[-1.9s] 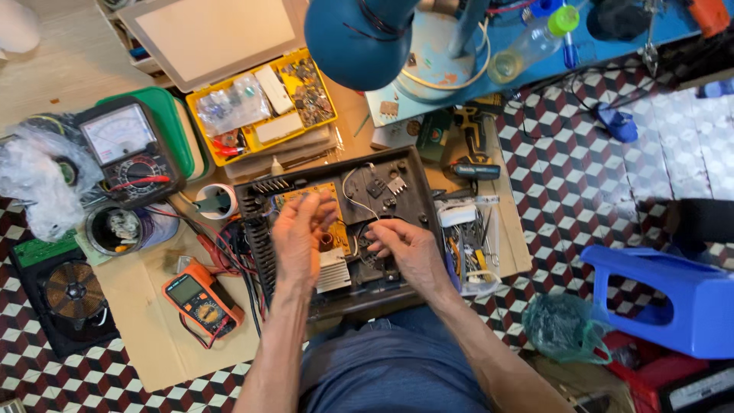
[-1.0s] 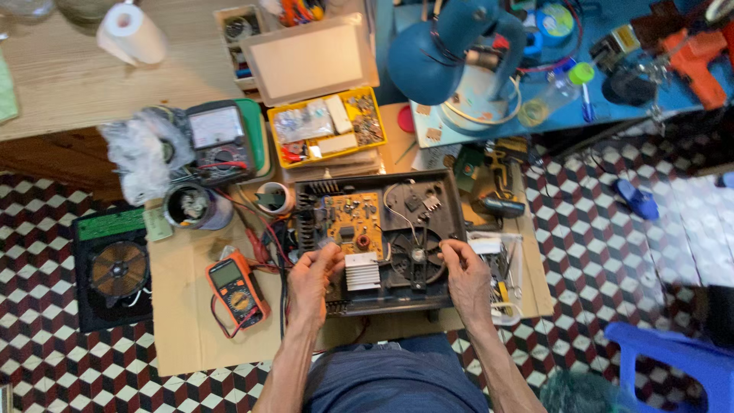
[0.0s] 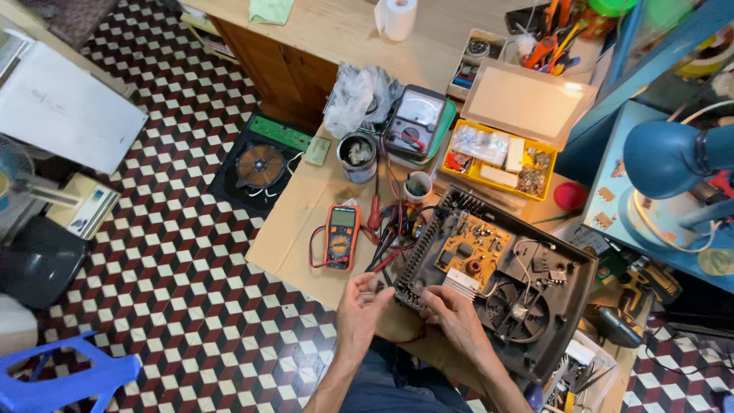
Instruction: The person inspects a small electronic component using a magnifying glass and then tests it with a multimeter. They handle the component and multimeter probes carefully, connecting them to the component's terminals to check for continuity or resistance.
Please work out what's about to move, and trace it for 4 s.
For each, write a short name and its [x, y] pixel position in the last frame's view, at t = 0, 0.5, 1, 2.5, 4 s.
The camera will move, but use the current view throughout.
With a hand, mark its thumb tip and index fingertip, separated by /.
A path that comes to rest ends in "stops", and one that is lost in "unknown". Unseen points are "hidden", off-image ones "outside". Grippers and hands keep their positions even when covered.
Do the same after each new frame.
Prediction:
red multimeter probe: [385, 260] [385, 260] [387, 220] [410, 280] [505, 267]
black multimeter probe: [382, 245] [382, 245] [395, 215] [407, 248] [524, 278]
left hand: [388, 293]/[375, 280] [332, 287]/[324, 280] [354, 227]/[357, 240] [397, 254]/[412, 245] [515, 275]/[497, 251]
right hand: [430, 296]/[425, 295] [400, 261]/[400, 261] [396, 219]/[407, 222] [573, 264]/[540, 241] [513, 275]/[494, 277]

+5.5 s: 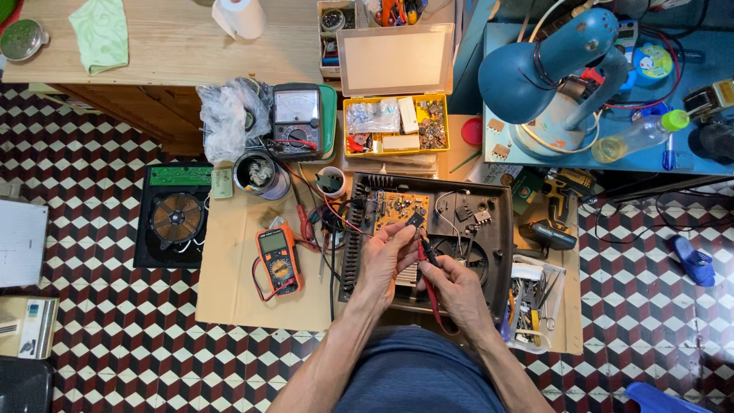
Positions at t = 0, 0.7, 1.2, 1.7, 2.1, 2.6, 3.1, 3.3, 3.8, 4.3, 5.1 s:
small black electronic component: [415, 219] [413, 227] [415, 227] [420, 237] [440, 242] [434, 233] [430, 236] [430, 236] [425, 231] [406, 219] [401, 220]
red multimeter probe: [428, 278] [420, 280] [415, 281] [413, 284] [403, 264] [401, 256] [398, 257] [398, 258] [393, 255] [381, 248] [377, 246]
black multimeter probe: [429, 251] [429, 252] [427, 251] [432, 224] [459, 220] [455, 221] [451, 222] [451, 222] [451, 230] [432, 251] [425, 248]
left hand: [408, 230]/[406, 226] [414, 237]/[405, 225] [411, 239]/[408, 228] [413, 245]/[420, 238] [425, 257]/[425, 252] [426, 245]/[426, 237] [422, 247]/[422, 237] [423, 249]/[421, 239] [417, 245]/[415, 239] [401, 237]/[398, 229] [395, 238]/[394, 231]
right hand: [426, 265]/[420, 271] [424, 262]/[417, 273] [423, 263]/[416, 271] [427, 236]/[427, 242] [448, 231]/[446, 237] [443, 231]/[439, 242] [439, 232]/[436, 244] [438, 233]/[437, 245] [456, 227]/[438, 240] [438, 242]/[430, 228] [416, 248]/[416, 226]

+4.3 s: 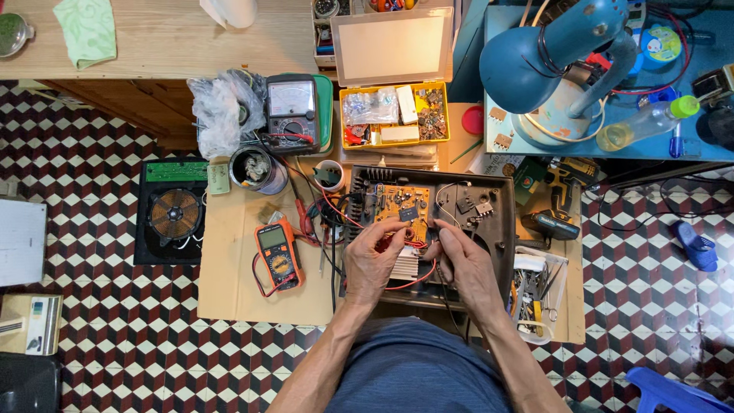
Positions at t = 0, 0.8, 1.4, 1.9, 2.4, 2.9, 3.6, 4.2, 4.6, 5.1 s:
small black electronic component: [408, 213] [403, 215] [405, 219] [407, 219] [407, 217] [404, 216] [418, 223] [418, 224] [415, 226] [410, 229]
black multimeter probe: [436, 245] [428, 243] [429, 243] [429, 248] [432, 246] [430, 246] [442, 221] [441, 222] [437, 224] [433, 238]
right hand: [442, 237]/[433, 222] [419, 242]/[418, 220] [420, 244]/[419, 220] [421, 244]/[418, 222] [421, 241]/[418, 219] [421, 243]/[416, 222] [428, 227]/[427, 230] [427, 228]/[425, 233] [423, 230]/[418, 236] [427, 233]/[421, 218]

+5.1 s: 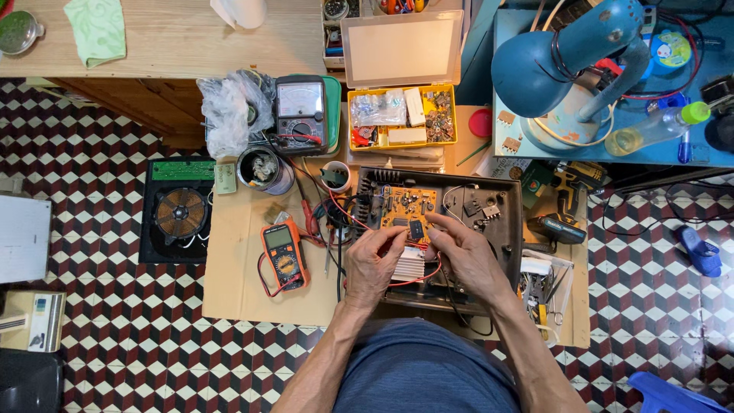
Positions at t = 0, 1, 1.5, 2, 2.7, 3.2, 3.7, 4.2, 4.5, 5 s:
black multimeter probe: [439, 239] [443, 239] [444, 237] [446, 236] [442, 235] [442, 224] [445, 216] [444, 217] [443, 239] [440, 247]
right hand: [434, 233]/[427, 218] [424, 236]/[424, 226] [427, 238]/[425, 227] [429, 237]/[427, 227] [436, 225]/[433, 230] [432, 228]/[429, 228] [433, 224]/[429, 225] [431, 226]/[429, 228] [435, 224]/[426, 229] [424, 248]/[425, 223]

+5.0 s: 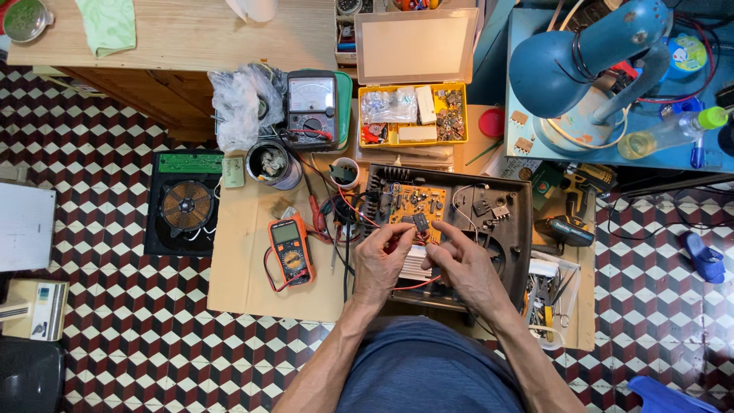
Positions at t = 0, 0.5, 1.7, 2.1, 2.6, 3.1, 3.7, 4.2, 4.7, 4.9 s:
black multimeter probe: [446, 248] [446, 247] [446, 248] [449, 227] [456, 217] [454, 226] [445, 248] stops
right hand: [430, 248]/[431, 224] [428, 243]/[425, 226] [429, 245]/[430, 225] [445, 218]/[435, 217] [444, 221]/[442, 224] [440, 227]/[439, 233] [449, 229]/[431, 234] [430, 241]/[432, 225] stops

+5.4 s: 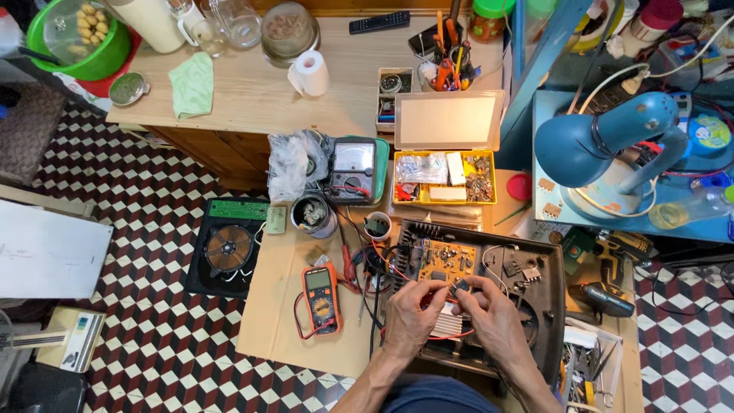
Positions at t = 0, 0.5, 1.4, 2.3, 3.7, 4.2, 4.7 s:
small black electronic component: [459, 287] [459, 289] [459, 286] [460, 287] [461, 284] [476, 282] [498, 267]
red multimeter probe: [425, 301] [428, 302] [428, 299] [429, 298] [429, 293] [395, 291] [393, 293]
black multimeter probe: [479, 299] [481, 302] [481, 299] [482, 301] [480, 293] [491, 283] [506, 278]
left hand: [444, 290]/[442, 283] [446, 292]/[443, 285] [446, 288]/[443, 282] [445, 287]/[442, 281] [448, 284]/[446, 279] [410, 284]/[409, 278] [486, 275]/[489, 263]
right hand: [462, 294]/[464, 283] [468, 297]/[467, 289] [465, 289]/[465, 280] [463, 293]/[464, 283] [469, 289]/[464, 292] [481, 283]/[479, 283] [502, 276]/[493, 267]

